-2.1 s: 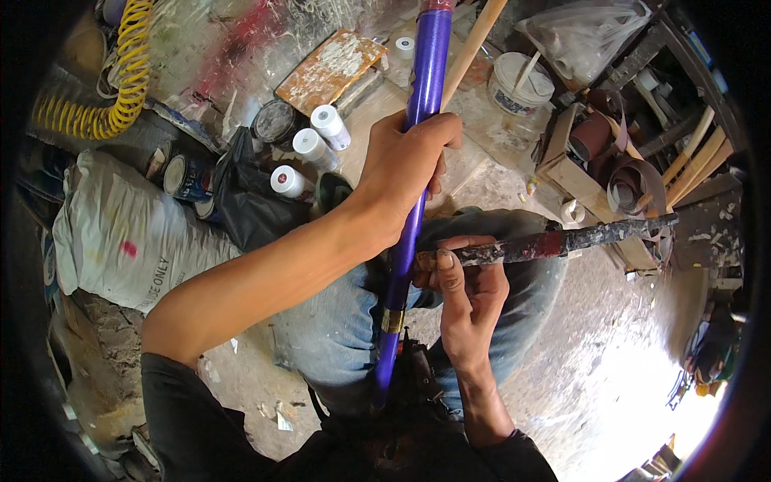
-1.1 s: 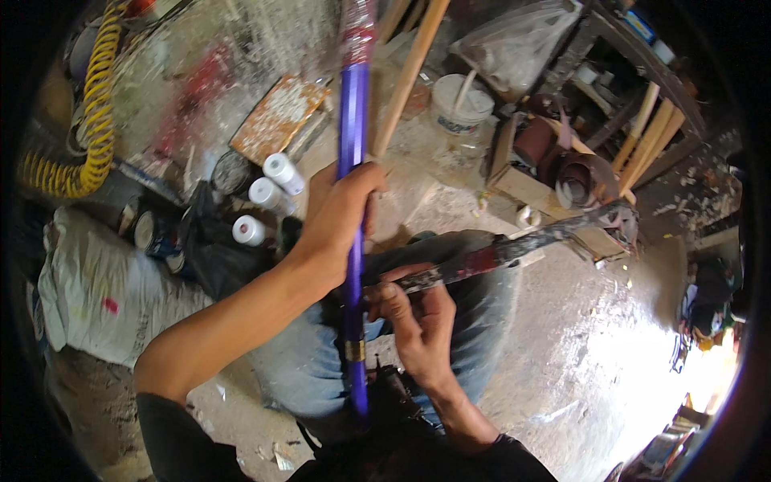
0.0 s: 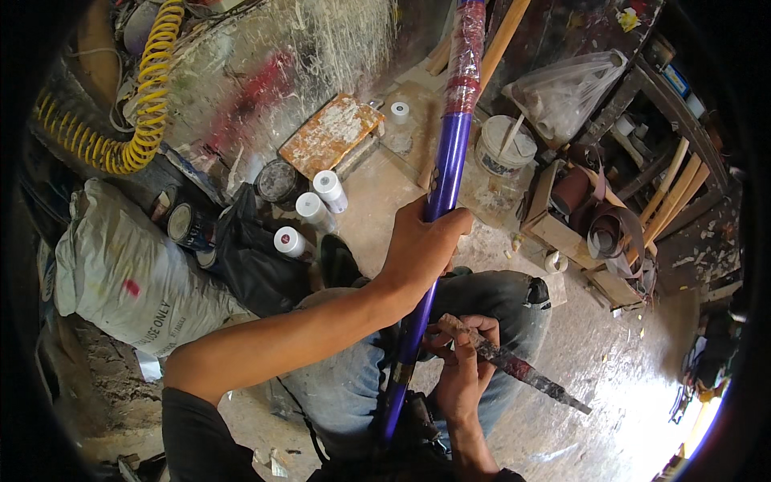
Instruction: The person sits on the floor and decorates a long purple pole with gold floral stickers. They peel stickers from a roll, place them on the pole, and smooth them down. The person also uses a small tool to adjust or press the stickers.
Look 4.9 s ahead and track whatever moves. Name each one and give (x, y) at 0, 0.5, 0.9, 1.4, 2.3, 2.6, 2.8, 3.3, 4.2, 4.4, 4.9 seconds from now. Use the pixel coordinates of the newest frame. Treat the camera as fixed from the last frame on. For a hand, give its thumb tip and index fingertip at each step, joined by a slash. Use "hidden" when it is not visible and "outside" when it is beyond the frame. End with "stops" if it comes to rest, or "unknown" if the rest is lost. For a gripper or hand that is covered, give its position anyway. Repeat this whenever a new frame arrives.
long purple pole with gold decorations: (446, 181) (448, 181) (449, 183) (464, 182) (462, 185) (461, 183) (457, 182) (510, 154) (611, 151) (615, 161) (620, 163)
paint-stained metal blade tool: (516, 365) (518, 353) (517, 360) (528, 357) (535, 357) (537, 358) (534, 354) (578, 346) (636, 370) stops
left hand: (468, 220)/(455, 232) (468, 216)/(459, 229) (471, 218)/(462, 229) (487, 217)/(477, 231) (481, 218)/(474, 236) (482, 216)/(473, 232) (475, 215)/(469, 232) (518, 197)/(506, 212) (603, 231)/(597, 233) (608, 229)/(600, 238) (612, 236)/(602, 239)
right hand: (463, 334)/(465, 324) (456, 324)/(458, 320) (455, 327)/(458, 324) (474, 326)/(475, 321) (467, 325)/(469, 321) (465, 323)/(469, 319) (463, 322)/(466, 318) (517, 311)/(517, 307) (625, 340)/(615, 344) (629, 345)/(620, 347) (633, 342)/(624, 343)

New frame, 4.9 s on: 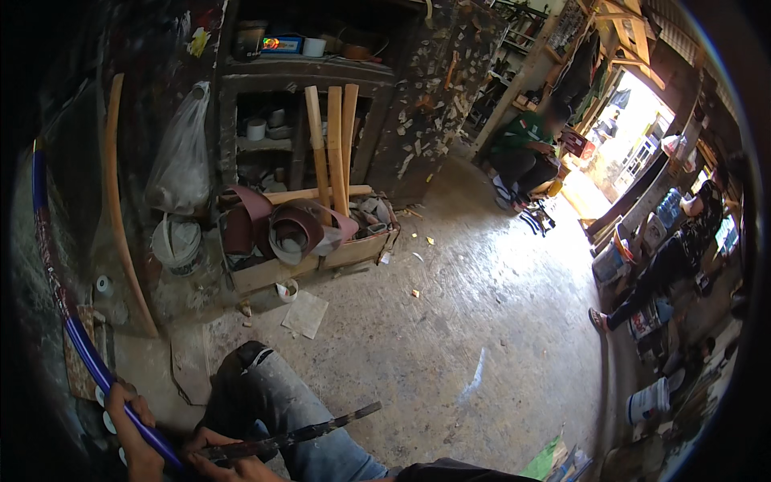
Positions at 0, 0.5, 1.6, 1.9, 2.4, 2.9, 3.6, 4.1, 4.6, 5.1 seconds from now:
long purple pole with gold decorations: (79, 335) (72, 338) (67, 340) (67, 342) (66, 340) stops
paint-stained metal blade tool: (289, 437) (258, 443) (240, 444) stops
left hand: (122, 386)/(124, 391) (110, 381)/(114, 396) (105, 384)/(109, 395) (105, 388)/(109, 397) (104, 385)/(109, 398) (104, 384)/(109, 398) (104, 385)/(106, 392) (111, 392)/(110, 391) (102, 387)/(110, 397) (103, 385)/(107, 398)
right hand: (193, 460)/(195, 460) (173, 458)/(174, 457) (161, 455)/(162, 454) stops

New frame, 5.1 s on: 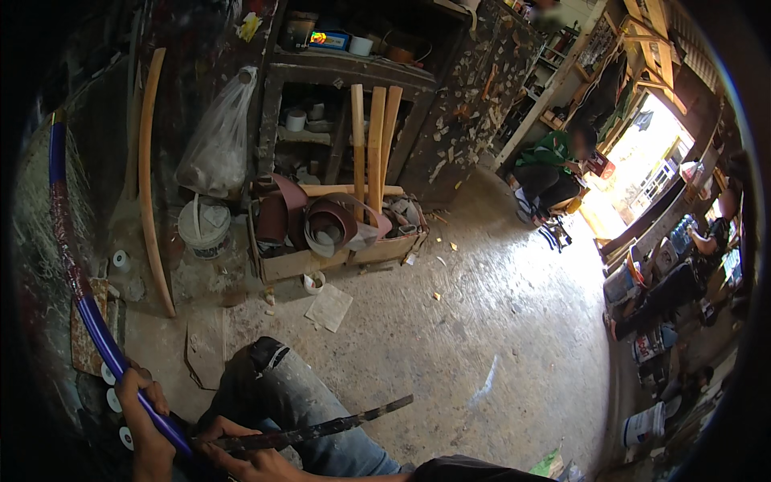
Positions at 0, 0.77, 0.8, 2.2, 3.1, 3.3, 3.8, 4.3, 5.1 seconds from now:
long purple pole with gold decorations: (90, 313) (87, 318) (86, 318) (78, 320) (80, 319) (80, 321) (79, 325) (88, 401) (93, 402)
paint-stained metal blade tool: (311, 433) (313, 436) (312, 436) (312, 446) (319, 446) (322, 447) (306, 446) outside outside
left hand: (138, 370)/(142, 384) (131, 368)/(134, 383) (132, 369)/(134, 383) (124, 376)/(129, 390) (129, 379)/(132, 393) (129, 379)/(132, 393) (127, 382)/(125, 388) (109, 418)/(113, 427) (111, 415)/(116, 429)
right hand: (211, 452)/(211, 452) (205, 456)/(208, 457) (205, 456)/(208, 457) (199, 470)/(201, 468) (204, 471)/(207, 468) (206, 473)/(209, 470) (198, 468)/(201, 463) (166, 481)/(169, 477) (169, 479)/(173, 474)

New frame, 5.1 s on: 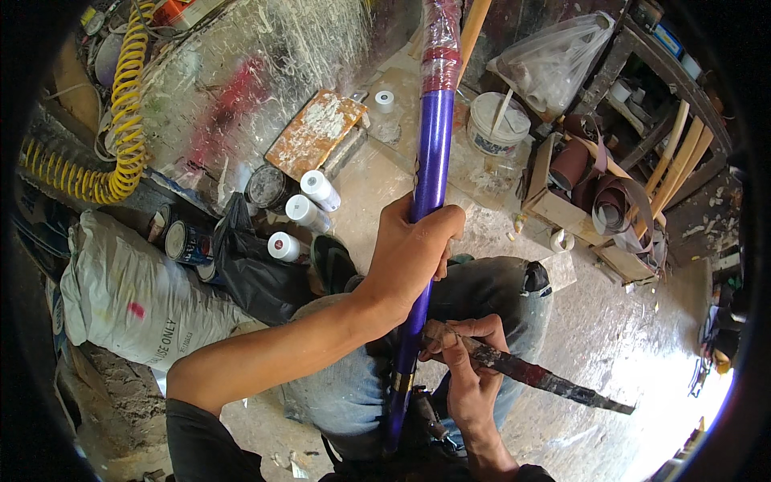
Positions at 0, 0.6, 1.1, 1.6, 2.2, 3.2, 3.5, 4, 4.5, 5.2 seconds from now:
long purple pole with gold decorations: (431, 178) (437, 180) (445, 185) (469, 167) (476, 163) (466, 162) (476, 166) (464, 165) (459, 162) (520, 197)
paint-stained metal blade tool: (528, 374) (518, 387) (523, 383) (510, 408) (520, 403) (525, 414) (530, 412) (564, 296) (656, 294) hidden
left hand: (453, 214)/(447, 234) (461, 232)/(458, 224) (461, 235)/(481, 222) (471, 175)/(478, 215) (482, 183)/(477, 218) (464, 176)/(471, 223) (469, 176)/(481, 222) (461, 171)/(474, 218) (470, 174)/(472, 208) (540, 256)/(514, 214)
right hand: (448, 338)/(453, 333) (459, 334)/(475, 320) (457, 343)/(482, 319) (486, 360)/(487, 337) (485, 356)/(476, 336) (484, 360)/(475, 338) (488, 362)/(479, 340) (504, 357)/(494, 359) (595, 352)/(586, 343) (549, 370)/(556, 357)

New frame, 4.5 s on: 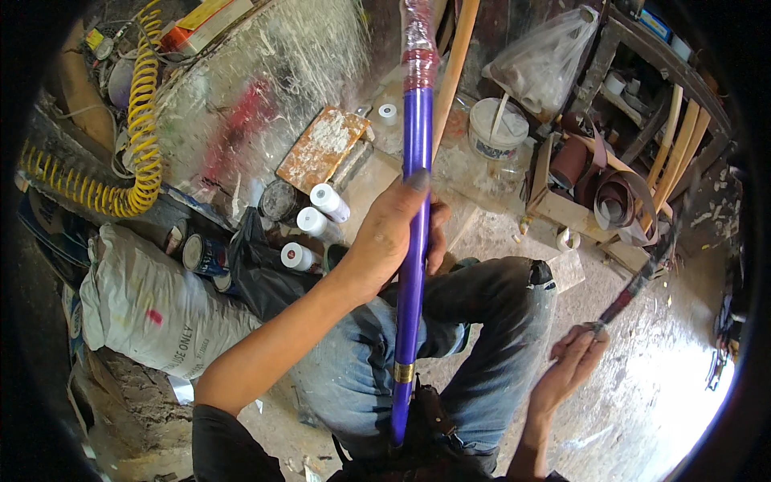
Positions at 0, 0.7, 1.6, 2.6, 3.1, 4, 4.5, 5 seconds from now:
long purple pole with gold decorations: (417, 161) (484, 189) (461, 193) (469, 193) (476, 190) (433, 157) (358, 193) (353, 191)
paint-stained metal blade tool: (641, 277) hidden hidden hidden hidden (523, 376) hidden hidden
left hand: (421, 169)/(436, 199) (504, 239)/(482, 206) (491, 249)/(459, 206) (487, 253)/(487, 208) (488, 247)/(491, 205) (438, 193)/(442, 176) (341, 182)/(377, 187) (328, 180)/(376, 185)
right hand: (583, 340)/(575, 332) (544, 363)/(551, 351) (410, 382)/(449, 336) (424, 381)/(462, 333) (484, 374)/(505, 349) (522, 320)/(523, 300) (524, 321)/(522, 305) (589, 291)/(589, 278)

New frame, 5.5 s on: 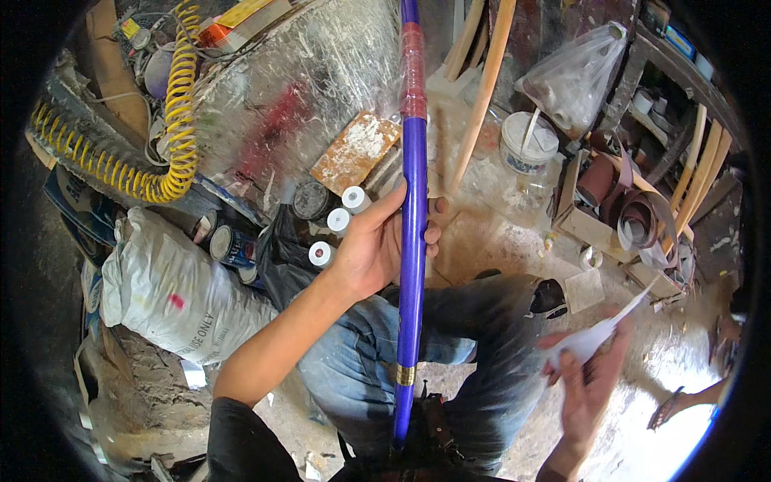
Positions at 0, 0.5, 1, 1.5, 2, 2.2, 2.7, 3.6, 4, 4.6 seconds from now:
long purple pole with gold decorations: (416, 199) (420, 221) (375, 214) (374, 207) (385, 204) (390, 216) (383, 243) (437, 232) (430, 235) (423, 239)
small white glue bottle with long nozzle: (584, 343) (481, 407) (452, 434) (473, 407) (479, 406) (487, 403) (466, 423) (448, 409) (449, 398) (431, 394)
left hand: (396, 180)/(427, 191) (416, 186)/(440, 191) (350, 183)/(389, 161) (354, 180)/(387, 160) (366, 183)/(400, 153) (381, 186)/(406, 158) (386, 197)/(393, 167) (453, 179)/(466, 173) (450, 185)/(455, 172) (447, 189)/(446, 175)
right hand: (572, 344)/(603, 298) (469, 420)/(491, 392) (433, 448)/(459, 427) (448, 411)/(467, 393) (461, 407)/(479, 390) (468, 411)/(484, 391) (468, 441)/(484, 420) (420, 431)/(461, 428) (434, 427)/(455, 419) (420, 414)/(437, 411)

